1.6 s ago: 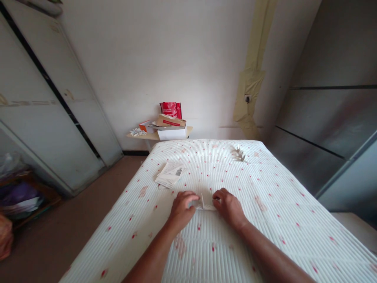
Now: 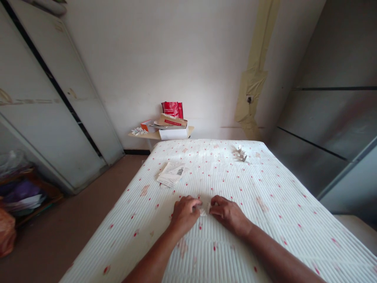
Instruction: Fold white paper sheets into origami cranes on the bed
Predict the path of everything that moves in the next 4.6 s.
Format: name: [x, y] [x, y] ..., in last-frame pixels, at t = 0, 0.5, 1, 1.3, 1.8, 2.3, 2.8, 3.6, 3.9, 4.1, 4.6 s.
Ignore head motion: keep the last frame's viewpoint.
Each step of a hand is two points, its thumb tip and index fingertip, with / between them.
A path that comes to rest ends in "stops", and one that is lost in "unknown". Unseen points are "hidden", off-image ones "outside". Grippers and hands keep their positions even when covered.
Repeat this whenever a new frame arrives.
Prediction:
right hand: [214, 211]/[210, 217] [214, 213]/[212, 219] [213, 213]/[206, 205] [211, 211]/[206, 208] [208, 208]/[208, 208] [210, 206]/[211, 212] [213, 209]/[214, 214] [214, 209]/[216, 213] stops

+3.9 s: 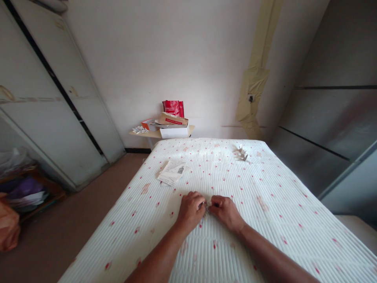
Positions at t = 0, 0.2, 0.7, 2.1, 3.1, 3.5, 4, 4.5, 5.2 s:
right hand: [215, 208]/[217, 211] [215, 208]/[218, 211] [215, 207]/[218, 210] [215, 206]/[216, 210] [215, 207]/[215, 211] [213, 206]/[213, 209] [214, 203]/[212, 207] [218, 205]/[215, 209] [217, 203]/[211, 205]

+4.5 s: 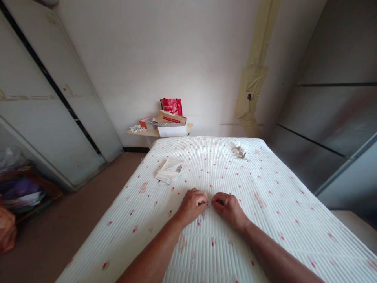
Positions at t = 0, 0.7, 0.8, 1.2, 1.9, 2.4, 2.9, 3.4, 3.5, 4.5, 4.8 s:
right hand: [216, 203]/[213, 207] [215, 201]/[209, 202] [215, 201]/[210, 203] [215, 200]/[216, 206] [212, 199]/[211, 206] [211, 200]/[211, 206] [219, 193]/[217, 198] [211, 201]/[209, 202] [212, 200]/[209, 204] [215, 199]/[214, 206] [215, 200]/[214, 207]

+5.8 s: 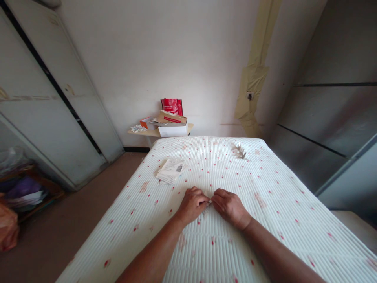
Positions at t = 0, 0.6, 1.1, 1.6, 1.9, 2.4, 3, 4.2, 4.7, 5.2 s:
left hand: [209, 203]/[210, 204] [210, 201]/[211, 204] [208, 201]/[210, 205] [208, 202]/[209, 205] [206, 204]/[210, 200] [205, 204]/[209, 195] [207, 201]/[209, 203] stops

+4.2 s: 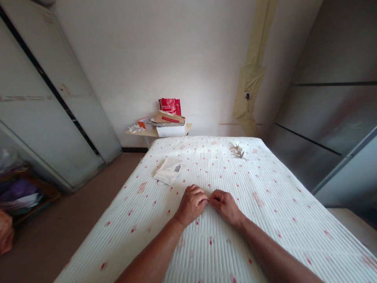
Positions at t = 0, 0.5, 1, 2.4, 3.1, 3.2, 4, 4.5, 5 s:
left hand: [206, 199]/[209, 202] [206, 198]/[208, 202] [205, 198]/[207, 202] [203, 198]/[206, 202] [204, 199]/[207, 203] [204, 199]/[207, 203] [204, 199]/[208, 201] [204, 200]/[208, 202] [201, 199]/[206, 192]

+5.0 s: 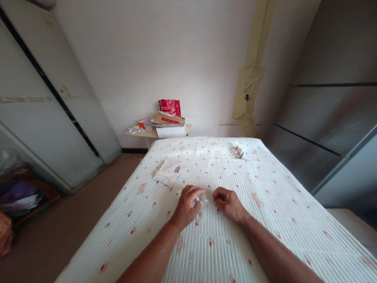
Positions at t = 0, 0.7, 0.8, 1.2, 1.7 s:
left hand: [200, 200]/[205, 193] [199, 219]/[202, 215] [197, 218]/[201, 215] [190, 213]/[197, 212] [186, 217]/[187, 209]
right hand: [219, 202]/[215, 201] [208, 197]/[201, 197] [209, 199]/[201, 197] [211, 201]/[201, 194] [207, 205]/[202, 199]

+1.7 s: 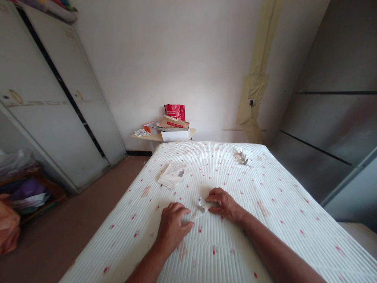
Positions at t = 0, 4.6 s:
right hand: [210, 211]/[205, 204] [250, 199]/[246, 198]

